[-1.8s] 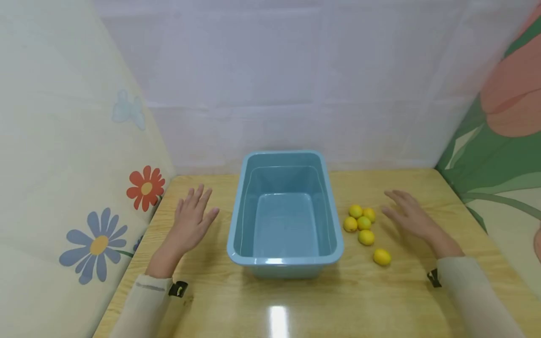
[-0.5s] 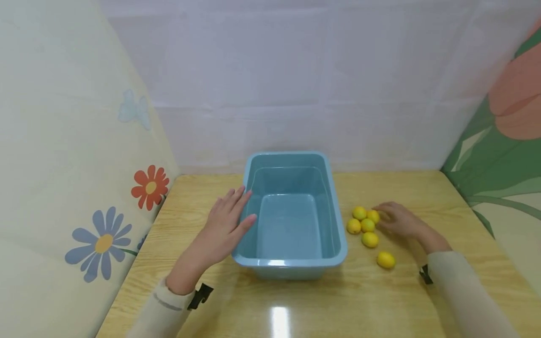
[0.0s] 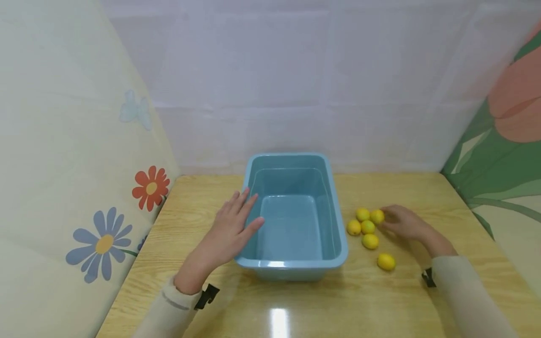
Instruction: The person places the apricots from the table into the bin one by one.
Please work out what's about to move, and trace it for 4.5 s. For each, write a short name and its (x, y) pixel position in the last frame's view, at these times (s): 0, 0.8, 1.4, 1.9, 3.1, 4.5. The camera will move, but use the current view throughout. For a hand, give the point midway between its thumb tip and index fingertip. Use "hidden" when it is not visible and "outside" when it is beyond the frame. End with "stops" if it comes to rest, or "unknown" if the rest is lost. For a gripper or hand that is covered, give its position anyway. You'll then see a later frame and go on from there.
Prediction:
yellow apricot: (377, 217) (379, 208) (372, 202) (365, 196) (333, 185) hidden
right hand: (371, 217) (372, 208) (364, 202) (356, 197) (324, 187) (343, 192)

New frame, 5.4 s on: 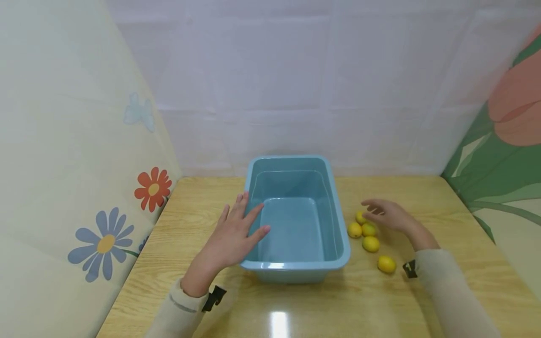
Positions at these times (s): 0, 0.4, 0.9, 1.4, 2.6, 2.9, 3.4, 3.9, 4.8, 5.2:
yellow apricot: (362, 217) (362, 217) (362, 217) (363, 217) (361, 207) (361, 198) (353, 194) (341, 198) (314, 256) (314, 256)
right hand: (353, 209) (351, 213) (351, 214) (352, 213) (352, 207) (352, 198) (346, 193) (331, 197) (313, 198) (324, 195)

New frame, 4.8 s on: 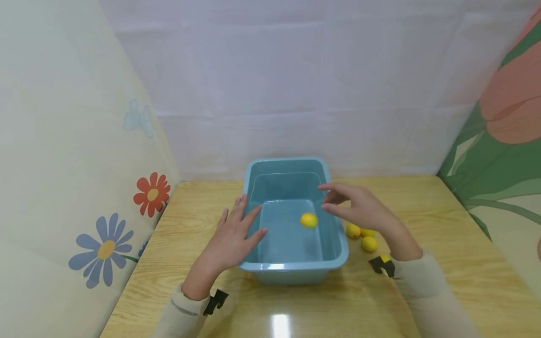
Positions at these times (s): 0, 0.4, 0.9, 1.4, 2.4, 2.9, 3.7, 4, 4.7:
yellow apricot: (368, 233) (368, 233) (368, 233) (368, 233) (366, 229) (367, 226) (365, 218) (361, 214) (354, 201)
right hand: (310, 200) (321, 197) (344, 205) (357, 213) (357, 225) (358, 225) (356, 217) (354, 214) (348, 201)

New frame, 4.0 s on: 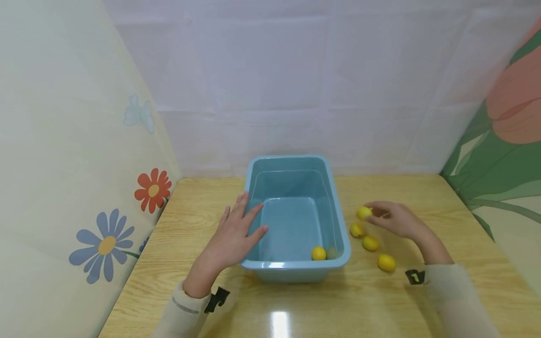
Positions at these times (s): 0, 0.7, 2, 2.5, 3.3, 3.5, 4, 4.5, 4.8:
yellow apricot: (364, 213) (358, 199) (326, 199) (276, 203) stops
right hand: (356, 213) (350, 200) (321, 197) (316, 199) (334, 198) (340, 200) (349, 206) (351, 214) (350, 218)

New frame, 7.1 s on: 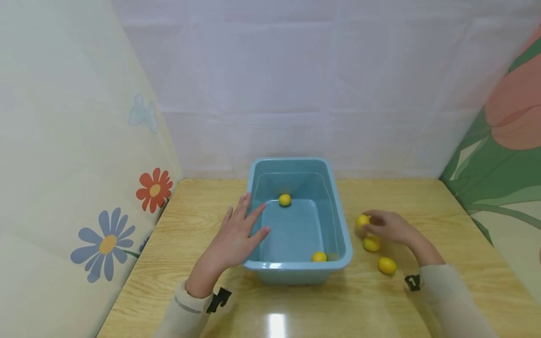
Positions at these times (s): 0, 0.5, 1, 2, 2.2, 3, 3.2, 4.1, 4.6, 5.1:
yellow apricot: (363, 223) (362, 215) (358, 210) (339, 204) (335, 204) (278, 200) stops
right hand: (354, 220) (352, 214) (348, 209) (330, 203) (326, 204) (319, 206) (322, 204) (349, 207) (360, 222) (362, 232)

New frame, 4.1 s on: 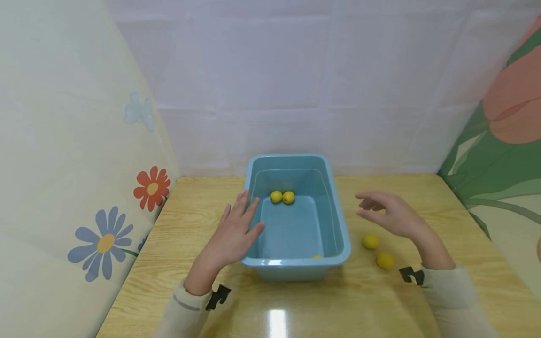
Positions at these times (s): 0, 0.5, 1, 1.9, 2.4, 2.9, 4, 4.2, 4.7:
yellow apricot: (370, 241) (370, 241) (370, 241) (370, 241) (371, 242) (371, 242) (370, 223) (368, 219) (362, 213)
right hand: (348, 204) (359, 218) (361, 228) (362, 238) (362, 239) (362, 241) (361, 223) (360, 219) (353, 211)

